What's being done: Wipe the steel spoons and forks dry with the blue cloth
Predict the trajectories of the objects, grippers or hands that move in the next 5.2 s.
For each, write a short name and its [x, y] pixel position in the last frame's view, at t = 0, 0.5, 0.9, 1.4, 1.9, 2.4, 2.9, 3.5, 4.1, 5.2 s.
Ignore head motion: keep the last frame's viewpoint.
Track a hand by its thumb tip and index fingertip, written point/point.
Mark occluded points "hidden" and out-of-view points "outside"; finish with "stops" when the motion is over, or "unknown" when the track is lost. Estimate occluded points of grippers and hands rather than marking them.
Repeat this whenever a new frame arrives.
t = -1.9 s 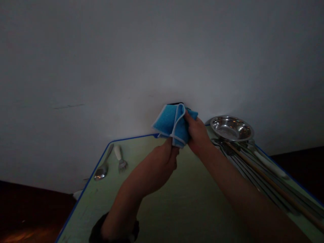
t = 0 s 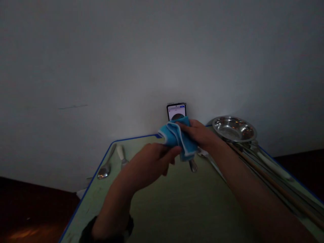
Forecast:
blue cloth: [179, 136] [184, 161] [185, 162] [194, 163] [192, 161] [195, 165] [196, 161] [193, 164] [201, 160] [183, 162]
steel spoon: [184, 140] [186, 148] [175, 141] [179, 146] [169, 144] [182, 149] [171, 144] [178, 149] [177, 145] [186, 157]
left hand: [180, 148]/[173, 167] [168, 138]/[168, 140] [150, 131]/[148, 133] [158, 141]/[154, 147] [144, 137]/[141, 142] [159, 144]/[155, 151] [151, 139]/[150, 146] [163, 141]/[160, 154] [151, 143]/[153, 143] [165, 149]/[166, 149]
right hand: [176, 123]/[174, 129] [172, 145]/[171, 148] [172, 144]/[173, 151] [177, 150]/[182, 154] [176, 149]/[183, 153] [178, 152]/[185, 155] [179, 149]/[184, 152] [176, 153]/[183, 156] [184, 149]/[190, 151] [170, 154]/[176, 155]

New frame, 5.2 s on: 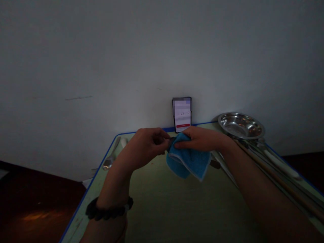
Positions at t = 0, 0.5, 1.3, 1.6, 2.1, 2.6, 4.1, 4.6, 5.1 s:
blue cloth: [188, 157] [183, 124] [179, 122] [177, 130] [179, 136] [175, 132] [174, 133] [171, 138] [175, 166]
steel spoon: [191, 152] [186, 128] [172, 137] [170, 137] [170, 140] [167, 137] [167, 145] [172, 168] [177, 189]
left hand: [171, 142]/[171, 143] [164, 146]/[162, 155] [173, 151]/[168, 164] [167, 146]/[157, 158] [167, 147]/[155, 160] [167, 142]/[158, 155] [171, 149]/[163, 161] [167, 150]/[158, 163] [161, 134]/[159, 132]
right hand: [175, 148]/[181, 149] [187, 111]/[188, 118] [185, 112]/[185, 111] [178, 121]/[179, 117] [179, 119]/[185, 129] [176, 121]/[176, 120] [181, 119]/[178, 127] [178, 126]/[175, 130] [175, 147]/[176, 152]

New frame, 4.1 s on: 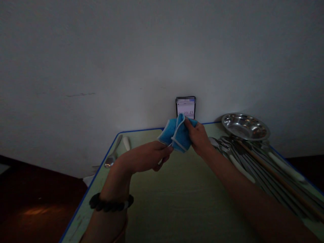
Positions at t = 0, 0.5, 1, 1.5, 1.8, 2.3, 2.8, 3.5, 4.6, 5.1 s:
blue cloth: [178, 132] [174, 137] [178, 166] [179, 166] [178, 165] [178, 166] [181, 156] [180, 149] [182, 145] [180, 147]
steel spoon: [171, 144] [176, 167] [180, 189] [180, 190] [180, 189] [180, 190] [175, 178] [176, 159] [174, 160] [175, 161]
left hand: [175, 148]/[166, 160] [171, 149]/[161, 162] [165, 133]/[162, 131] [185, 116]/[187, 97] [180, 125]/[179, 111] [181, 119]/[176, 117] [163, 150]/[167, 156] [176, 167]/[175, 178] [172, 164]/[168, 178] [174, 167]/[170, 179]
right hand: [186, 118]/[181, 126] [181, 125]/[179, 129] [178, 147]/[179, 151] [180, 145]/[181, 150] [179, 146]/[179, 150] [179, 146]/[179, 151] [189, 140]/[186, 147] [189, 137]/[187, 137] [197, 131]/[185, 133] [190, 135]/[185, 135]

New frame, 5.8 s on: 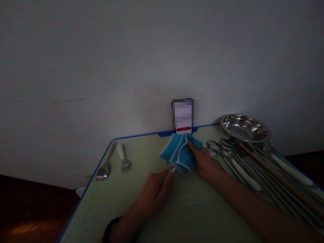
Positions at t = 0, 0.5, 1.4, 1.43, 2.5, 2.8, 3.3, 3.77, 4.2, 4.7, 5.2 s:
blue cloth: [180, 152] [178, 152] [181, 152] [181, 152] [177, 157] [181, 154] [177, 160] [178, 157] [179, 158] [177, 159] [178, 161]
steel spoon: [173, 169] [175, 170] [177, 170] [177, 170] [176, 162] [178, 161] [176, 163] [177, 161] stops
left hand: [173, 176]/[171, 190] [163, 179]/[166, 170] [175, 178]/[173, 190] [175, 177]/[174, 189] [171, 172]/[171, 184] [172, 178]/[170, 185] [173, 175]/[170, 184] [171, 174]/[167, 186] [170, 175]/[167, 186] [164, 169]/[163, 181] [166, 171]/[165, 182]
right hand: [187, 141]/[184, 139] [190, 139]/[183, 140] [192, 138]/[186, 141] [190, 139]/[186, 142] [183, 145]/[182, 146] [186, 142]/[185, 142] [181, 149]/[181, 148] [186, 143]/[183, 144] [185, 144]/[184, 147] [181, 150]/[181, 148] [184, 148]/[183, 150]

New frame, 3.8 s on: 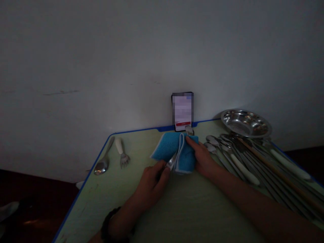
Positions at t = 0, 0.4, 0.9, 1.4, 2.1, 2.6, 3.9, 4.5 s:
blue cloth: [177, 151] [178, 153] [175, 154] [177, 156] [179, 159] [179, 159] [178, 163] [179, 162]
left hand: [169, 169]/[165, 180] [169, 169]/[166, 180] [163, 164]/[161, 175] [165, 165]/[163, 176] [166, 166]/[164, 177] [165, 166]/[164, 177] [173, 170]/[170, 181] [172, 168]/[168, 181]
right hand: [185, 138]/[183, 139] [185, 139]/[183, 141] [180, 144]/[180, 143] [183, 142]/[182, 145] [181, 152]/[180, 146] [179, 153]/[179, 144] [175, 161]/[174, 144] [178, 158]/[174, 143]

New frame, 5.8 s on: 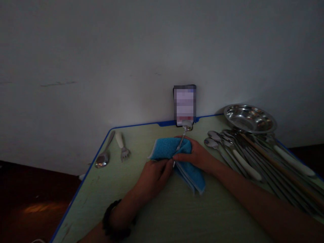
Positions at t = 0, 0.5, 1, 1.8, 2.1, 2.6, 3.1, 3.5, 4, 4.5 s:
blue cloth: [180, 160] [178, 158] [179, 146] [182, 142] [180, 146] [179, 146] [178, 147] [177, 146] [180, 147] hidden
left hand: [173, 162]/[170, 176] [173, 163]/[170, 175] [176, 169]/[171, 180] [172, 162]/[172, 176] [173, 170]/[169, 182] [170, 167]/[173, 166] [172, 160]/[169, 167] [171, 161]/[169, 169] [174, 167]/[171, 176] [172, 164]/[171, 172]
right hand: [174, 158]/[174, 140] [177, 147]/[176, 146] [185, 134]/[186, 141] [196, 126]/[185, 133] [193, 129]/[186, 133] [190, 131]/[188, 138] [185, 144]/[184, 137] [187, 132]/[182, 134] [200, 125]/[181, 136] unknown

